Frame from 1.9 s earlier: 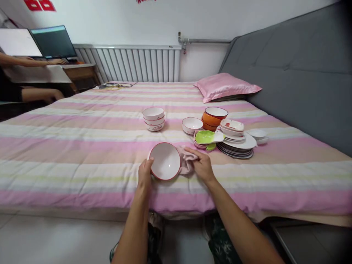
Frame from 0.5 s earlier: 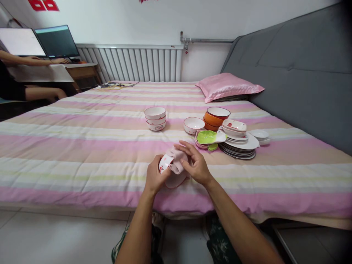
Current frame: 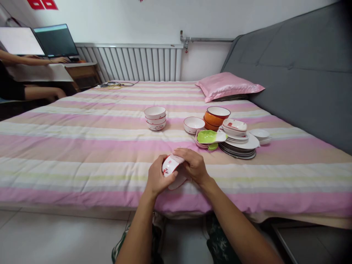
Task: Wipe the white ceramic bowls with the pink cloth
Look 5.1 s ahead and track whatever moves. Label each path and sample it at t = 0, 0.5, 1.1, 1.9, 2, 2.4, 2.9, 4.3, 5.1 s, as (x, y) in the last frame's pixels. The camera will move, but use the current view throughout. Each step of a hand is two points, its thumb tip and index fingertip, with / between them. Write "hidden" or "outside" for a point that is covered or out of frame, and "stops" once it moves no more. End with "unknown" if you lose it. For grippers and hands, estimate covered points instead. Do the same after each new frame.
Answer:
pink cloth: (183, 169) (184, 167) (180, 162) (180, 154) (180, 154) (179, 156) (176, 162) (188, 156) (186, 161)
left hand: (178, 171)/(172, 159) (173, 169)/(170, 159) (167, 162)/(167, 160) (166, 161)/(166, 160) (167, 161)/(166, 160) (168, 161)/(166, 161) (168, 160)/(166, 162) (179, 165)/(171, 158) (174, 164)/(169, 159)
right hand: (180, 159)/(172, 154) (182, 155)/(177, 150) (178, 156)/(180, 147) (172, 163)/(168, 161) (172, 162)/(169, 160) (176, 164)/(173, 162) (174, 173)/(172, 171) (181, 155)/(183, 154) (169, 175)/(165, 180)

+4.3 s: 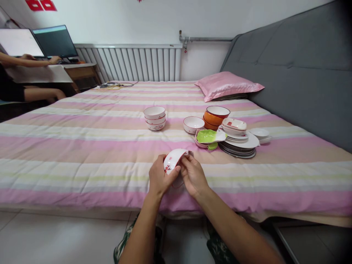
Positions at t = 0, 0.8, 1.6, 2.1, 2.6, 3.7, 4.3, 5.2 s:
left hand: (179, 165)/(170, 158) (173, 164)/(169, 159) (170, 162)/(169, 158) (168, 161)/(168, 159) (177, 166)/(171, 158) (176, 165)/(170, 158) (171, 163)/(168, 158) (168, 159)/(167, 159)
right hand: (180, 155)/(183, 154) (168, 175)/(165, 180) (178, 169)/(175, 170) (179, 163)/(176, 162) (181, 157)/(185, 155) (168, 173)/(166, 175) (174, 169)/(171, 171) (179, 179)/(163, 177)

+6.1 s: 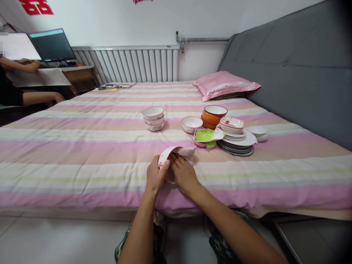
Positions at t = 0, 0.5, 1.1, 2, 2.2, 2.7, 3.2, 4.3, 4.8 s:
pink cloth: (186, 154) (189, 155) (188, 159) (183, 159) (182, 156) (178, 157) (182, 161) (182, 156) (184, 152)
right hand: (172, 167)/(166, 155) (176, 167)/(171, 157) (178, 175)/(170, 169) (177, 181)/(161, 174) (178, 175)/(165, 160) (179, 167)/(170, 152) (177, 182)/(160, 183) (168, 173)/(159, 165) (174, 166)/(166, 158)

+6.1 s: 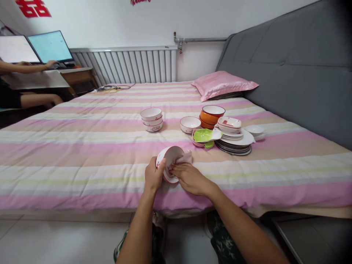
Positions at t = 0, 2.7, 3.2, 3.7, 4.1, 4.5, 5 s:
white ceramic bowl with red rim: (170, 164) (168, 158) (168, 157) (169, 155) (168, 156) (168, 157) (166, 163)
left hand: (164, 159)/(163, 163) (154, 154)/(163, 161) (159, 155)/(162, 166) (172, 163)/(164, 162) (165, 162)/(163, 161) (164, 162)/(163, 162) (155, 156)/(161, 169)
right hand: (177, 176)/(168, 172) (174, 176)/(166, 172) (173, 175)/(167, 170) (173, 175)/(169, 173) (168, 184)/(164, 168) (167, 189)/(163, 169) (174, 181)/(169, 175)

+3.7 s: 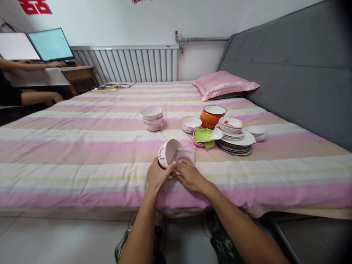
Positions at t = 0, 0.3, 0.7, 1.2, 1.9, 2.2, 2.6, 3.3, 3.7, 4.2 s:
white ceramic bowl with red rim: (169, 155) (169, 155) (169, 156) (167, 162) (173, 155) (172, 154) (168, 154) (170, 158) stops
pink cloth: (185, 158) (183, 158) (184, 158) (182, 158) (174, 172) (180, 165) (179, 163) (177, 170) stops
left hand: (173, 162)/(165, 161) (166, 161)/(164, 160) (165, 161)/(163, 161) (156, 155)/(162, 168) (158, 157)/(165, 160) (170, 161)/(164, 161) (166, 158)/(162, 159) (166, 167)/(166, 158) stops
right hand: (174, 174)/(169, 172) (169, 184)/(165, 167) (167, 188)/(164, 168) (175, 180)/(169, 174) (173, 164)/(172, 166) (171, 165)/(169, 166) (175, 173)/(171, 159) (178, 167)/(174, 158) (181, 160)/(176, 159) (177, 162)/(171, 158)

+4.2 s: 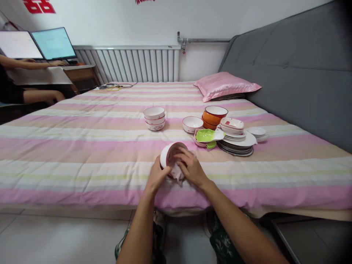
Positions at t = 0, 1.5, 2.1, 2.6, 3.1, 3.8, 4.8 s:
pink cloth: (178, 169) (187, 157) stops
left hand: (170, 167)/(168, 156) (169, 163)/(168, 156) (170, 156)/(166, 152) (171, 157)/(167, 152) (179, 164)/(171, 156) unknown
right hand: (179, 162)/(173, 157) (175, 178)/(168, 167) (176, 179)/(169, 166) (176, 172)/(169, 165) (175, 171)/(174, 171) (172, 180)/(170, 175) (176, 169)/(178, 173)

